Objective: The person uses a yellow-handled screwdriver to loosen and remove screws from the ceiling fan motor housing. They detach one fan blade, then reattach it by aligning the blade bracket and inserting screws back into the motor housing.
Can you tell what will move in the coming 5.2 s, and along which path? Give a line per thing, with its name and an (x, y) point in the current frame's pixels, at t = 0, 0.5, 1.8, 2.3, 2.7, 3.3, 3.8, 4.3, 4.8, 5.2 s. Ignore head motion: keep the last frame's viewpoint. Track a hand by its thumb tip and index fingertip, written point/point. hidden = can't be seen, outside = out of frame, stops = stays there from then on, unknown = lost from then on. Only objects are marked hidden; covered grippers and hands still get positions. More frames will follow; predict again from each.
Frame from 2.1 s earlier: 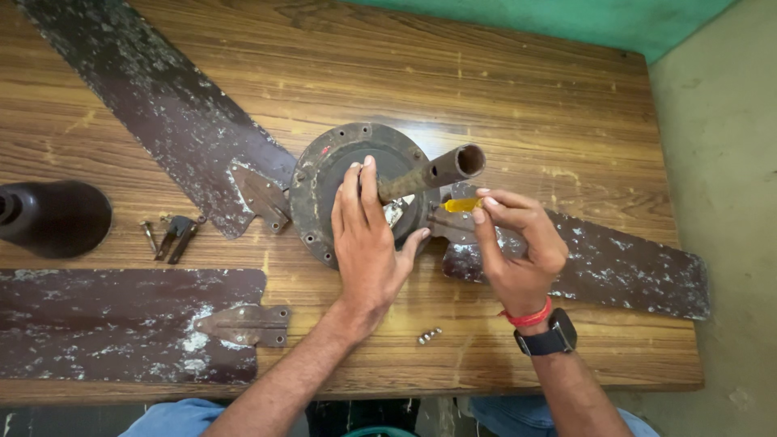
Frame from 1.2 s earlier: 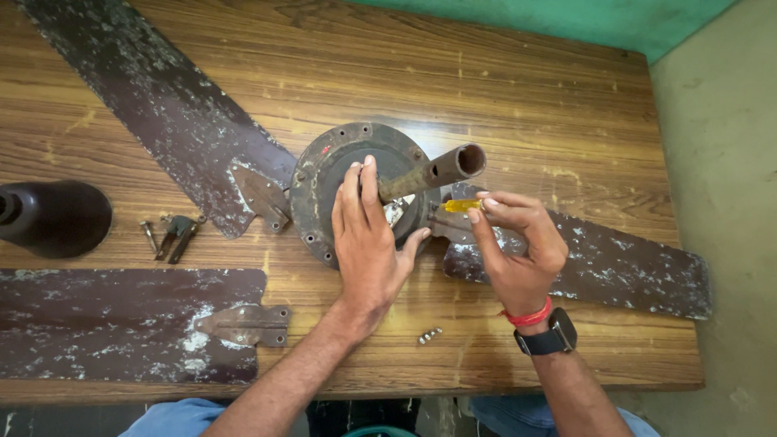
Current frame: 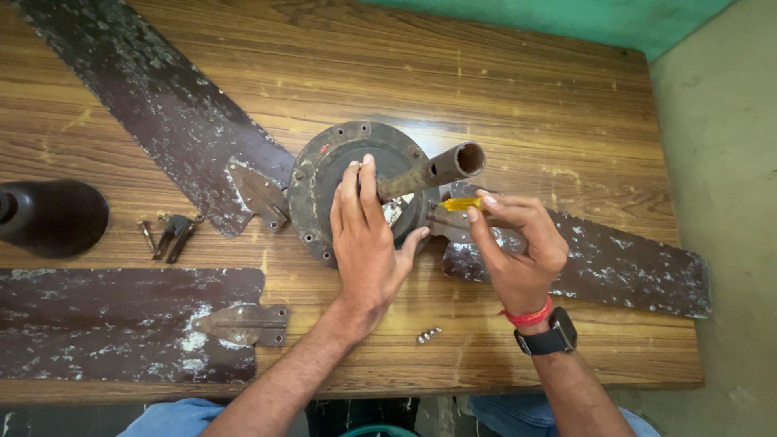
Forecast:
yellow-handled screwdriver: (460, 204) (462, 206) (477, 236) hidden hidden hidden hidden hidden hidden hidden
worn brown fan blade: (583, 257) (583, 257) (582, 278) (572, 236) (580, 240) (602, 226) (602, 229) (598, 235) stops
left hand: (427, 232)/(366, 161) (423, 232)/(364, 160) (431, 238)/(369, 164) (421, 238)/(366, 172) (425, 237)/(373, 165) (428, 238)/(374, 166) (432, 237)/(373, 167) (431, 239)/(379, 167) stops
right hand: (474, 211)/(486, 199) (476, 214)/(488, 204) (452, 244)/(462, 213) (452, 234)/(454, 204) (446, 232)/(456, 193) (447, 236)/(455, 192) (446, 235)/(459, 196) (449, 237)/(456, 200) stops

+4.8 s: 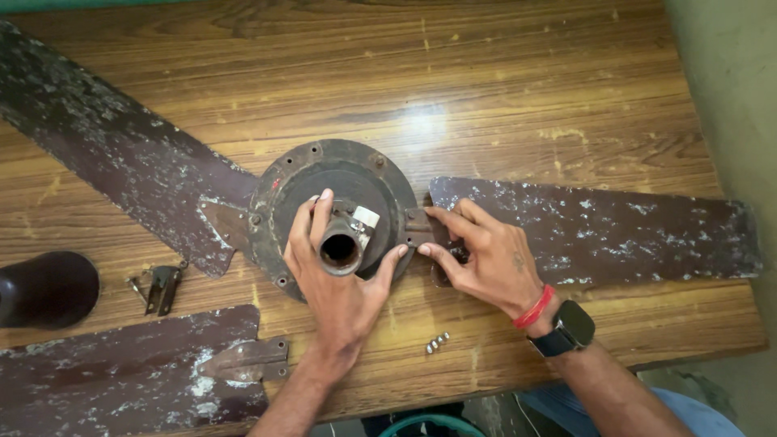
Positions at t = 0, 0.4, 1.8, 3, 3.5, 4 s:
yellow-handled screwdriver: hidden hidden (472, 305) (443, 258) stops
worn brown fan blade: (588, 235) (584, 236) (550, 255) stops
small silver screw: (444, 337) (444, 337) (444, 306) (397, 245) stops
left hand: (406, 252)/(327, 196) (404, 250)/(331, 195) (399, 249)/(320, 194) (391, 250)/(316, 198) stops
right hand: (422, 250)/(429, 209) (423, 250)/(428, 211) (445, 315)/(443, 307) (407, 253)/(402, 237) stops

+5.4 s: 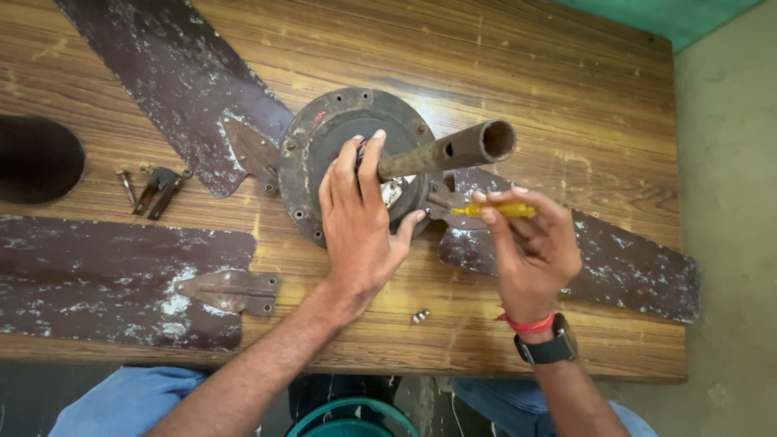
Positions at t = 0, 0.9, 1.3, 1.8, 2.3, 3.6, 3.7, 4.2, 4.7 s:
yellow-handled screwdriver: (488, 210) (467, 213) (466, 214) (460, 215) stops
right hand: (491, 211)/(517, 186) (467, 215)/(481, 196) (473, 221)/(490, 191) (467, 225)/(487, 214) (469, 226)/(488, 217) (479, 229)/(491, 225) (475, 230)/(490, 228) stops

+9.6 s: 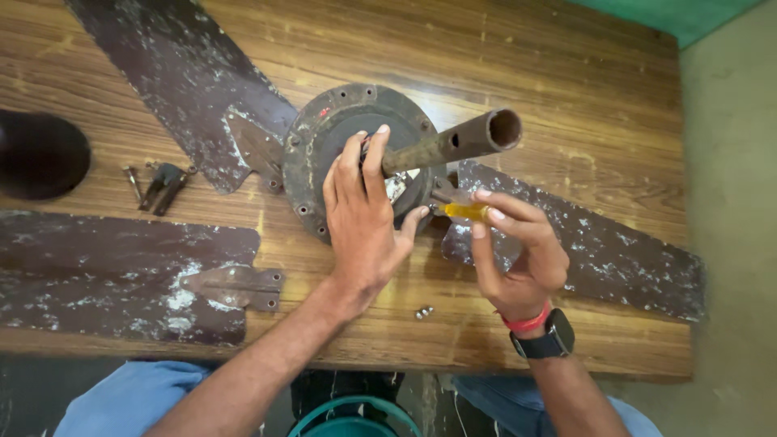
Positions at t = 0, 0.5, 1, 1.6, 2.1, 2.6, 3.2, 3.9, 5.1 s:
yellow-handled screwdriver: (464, 211) (466, 212) (466, 225) (474, 240) (481, 242) (487, 245) (481, 237) (483, 234) (487, 234)
small silver screw: (433, 210) (439, 217) (446, 236) (453, 258) (454, 264) (460, 268) (451, 255) (455, 248) (456, 232)
left hand: (424, 211)/(380, 131) (425, 214)/(381, 131) (428, 214)/(387, 133) (430, 225)/(393, 139) (427, 252)/(391, 140) (431, 257)/(395, 142) (422, 247)/(391, 145) (423, 248)/(394, 140) (413, 230)/(393, 159)
right hand: (476, 220)/(494, 214) (480, 216)/(494, 212) (477, 229)/(490, 227) (486, 237)/(500, 225) (498, 236)/(513, 227) (498, 238)/(512, 229) (499, 231)/(518, 229) (493, 238)/(511, 236) (498, 244)/(521, 243)

